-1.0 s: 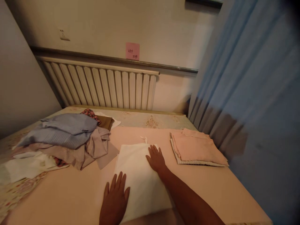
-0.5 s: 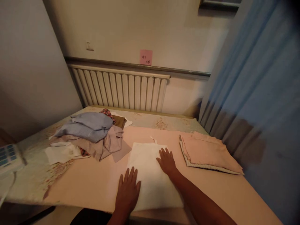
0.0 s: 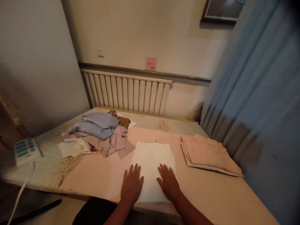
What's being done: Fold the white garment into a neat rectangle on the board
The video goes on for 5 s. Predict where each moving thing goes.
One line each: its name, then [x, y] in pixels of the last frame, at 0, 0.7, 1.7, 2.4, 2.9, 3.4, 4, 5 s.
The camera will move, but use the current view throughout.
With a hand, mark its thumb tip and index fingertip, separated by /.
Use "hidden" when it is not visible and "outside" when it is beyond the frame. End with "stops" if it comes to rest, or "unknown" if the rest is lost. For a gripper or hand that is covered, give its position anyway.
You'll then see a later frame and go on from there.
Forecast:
right hand: [158, 179]/[157, 169] [169, 183]/[168, 173] [187, 191]/[186, 188] [185, 202]/[181, 189] [185, 201]/[181, 189] [184, 198]/[182, 191] [184, 197]/[184, 193] [184, 197]/[184, 194]

